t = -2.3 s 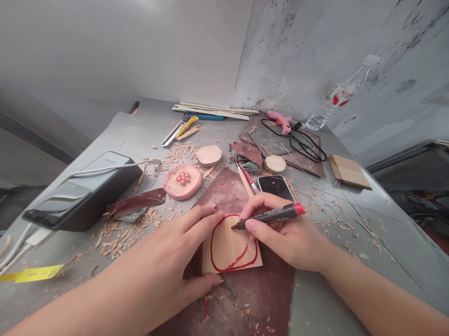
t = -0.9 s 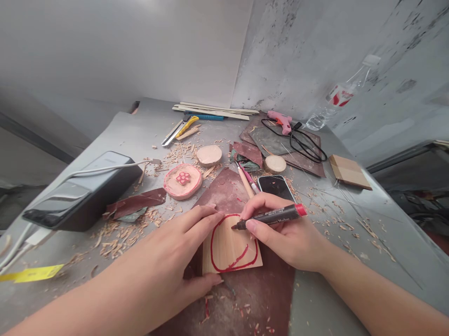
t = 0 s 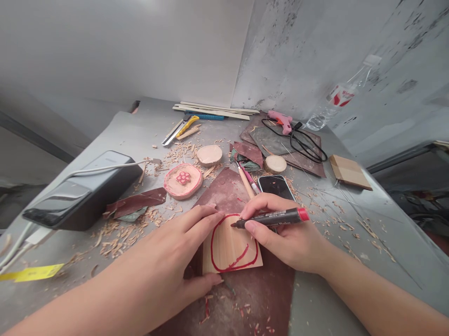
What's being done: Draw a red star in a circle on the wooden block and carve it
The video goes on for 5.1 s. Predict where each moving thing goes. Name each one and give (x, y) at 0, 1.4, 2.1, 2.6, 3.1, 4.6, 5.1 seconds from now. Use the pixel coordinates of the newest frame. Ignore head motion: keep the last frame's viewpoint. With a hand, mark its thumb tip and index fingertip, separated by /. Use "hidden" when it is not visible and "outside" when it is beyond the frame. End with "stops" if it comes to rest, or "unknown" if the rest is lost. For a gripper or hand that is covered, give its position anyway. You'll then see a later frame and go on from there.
red marker with black barrel: (272, 218) (266, 231) (274, 221) (271, 220) (274, 226) (280, 228) (281, 230)
right hand: (246, 221)/(244, 221) (241, 239)/(239, 241) (246, 226)/(246, 227) (244, 222)/(242, 222) (247, 225)/(245, 230) (257, 234)/(256, 243) (252, 238)/(249, 242)

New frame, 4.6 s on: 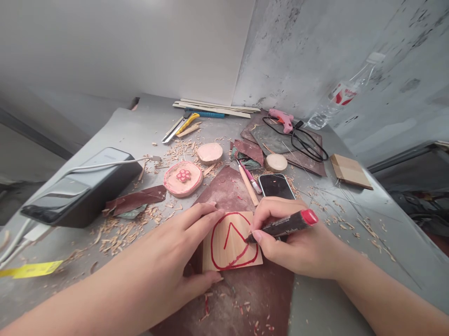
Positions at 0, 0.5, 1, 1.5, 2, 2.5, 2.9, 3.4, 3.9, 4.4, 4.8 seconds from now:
red marker with black barrel: (281, 227) (282, 228) (268, 238) (268, 237) (267, 241) (271, 235) (279, 224) (273, 220) (262, 223) (270, 222) (280, 218)
right hand: (258, 232)/(257, 241) (253, 236)/(250, 240) (242, 248)/(237, 248) (242, 248)/(238, 247) (242, 250)/(238, 252) (246, 243)/(241, 244) (256, 231)/(252, 234) (247, 228)/(243, 224) (238, 232)/(233, 227) (244, 228)/(241, 227) (257, 223)/(254, 227)

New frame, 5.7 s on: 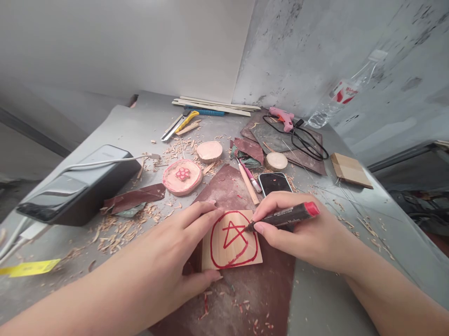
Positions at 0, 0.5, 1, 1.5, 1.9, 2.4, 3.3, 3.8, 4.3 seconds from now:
square wooden block with red drawing: (232, 240) (232, 240) (231, 240) (232, 240) (232, 240) (232, 240) (218, 228) (206, 242) (182, 241)
red marker with black barrel: (282, 217) (267, 223) (260, 224) (266, 227) (278, 230) (284, 230) (272, 208) (255, 226) (255, 226)
wood-handled carving knife: (248, 183) (248, 183) (248, 183) (248, 183) (248, 183) (248, 183) (248, 183) (251, 186) (268, 183)
left hand: (210, 262)/(222, 213) (210, 262)/(223, 214) (210, 262)/(222, 213) (210, 262)/(223, 214) (209, 260)/(224, 213) (211, 261)/(223, 214) (196, 244)/(218, 193) (198, 234)/(202, 162) (173, 183)/(218, 185)
right hand: (258, 224)/(255, 228) (241, 231)/(236, 225) (237, 232)/(229, 224) (241, 233)/(237, 231) (252, 237)/(249, 240) (258, 237)/(255, 242) (261, 210)/(244, 189) (250, 194)/(243, 188) (263, 197)/(265, 203)

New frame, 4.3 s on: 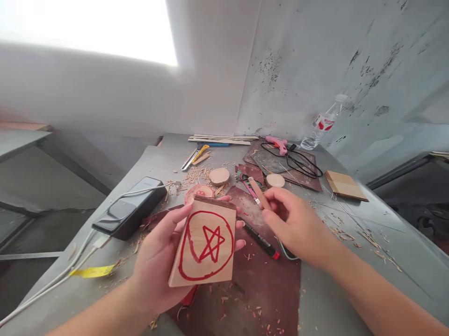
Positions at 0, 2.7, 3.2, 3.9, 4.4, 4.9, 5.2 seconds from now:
square wooden block with red drawing: (205, 244) (199, 248) (198, 248) (230, 231) (224, 237) (223, 244) (224, 239)
wood-handled carving knife: (262, 198) hidden hidden (272, 210) stops
left hand: (199, 201)/(227, 202) (175, 208)/(216, 199) (165, 210)/(208, 189) (201, 200)/(236, 212) (211, 204)/(229, 214) (227, 211)/(219, 216) (225, 207)/(215, 216)

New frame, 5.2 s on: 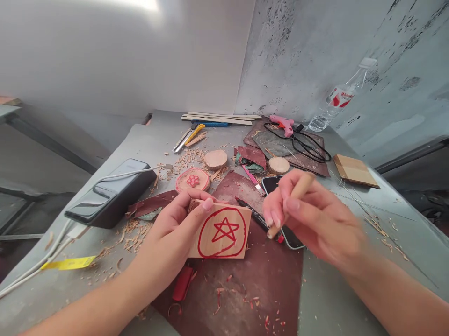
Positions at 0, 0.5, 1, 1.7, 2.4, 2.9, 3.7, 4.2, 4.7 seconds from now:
square wooden block with red drawing: (219, 231) (213, 239) (215, 237) (215, 235) stops
wood-handled carving knife: (290, 203) (248, 197) (232, 221) (238, 220) (244, 212) (256, 217) (254, 226) stops
left hand: (221, 194)/(210, 204) (228, 208)/(212, 212) (220, 202)/(216, 215) (221, 202)/(215, 216) (222, 203)/(215, 216) (223, 202)/(216, 214) stops
right hand: (279, 196)/(292, 216) (237, 147)/(260, 204) (234, 144)/(249, 199) (242, 157)/(268, 199) (243, 166)/(263, 193) (238, 224)/(256, 223) (247, 225)/(270, 235) (250, 225)/(276, 229) (249, 227)/(277, 231)

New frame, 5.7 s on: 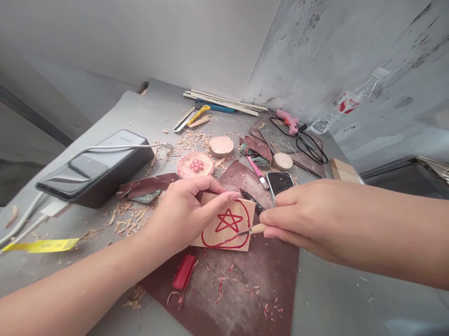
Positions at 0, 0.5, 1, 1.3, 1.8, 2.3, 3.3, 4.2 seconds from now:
wood-handled carving knife: (265, 228) (261, 222) (256, 217) (256, 218) (256, 219) (258, 221) (263, 224) (264, 230)
right hand: (264, 225)/(289, 235) (263, 221)/(291, 221) (246, 219)/(280, 215) (252, 221)/(284, 215) (243, 221)/(284, 218) unknown

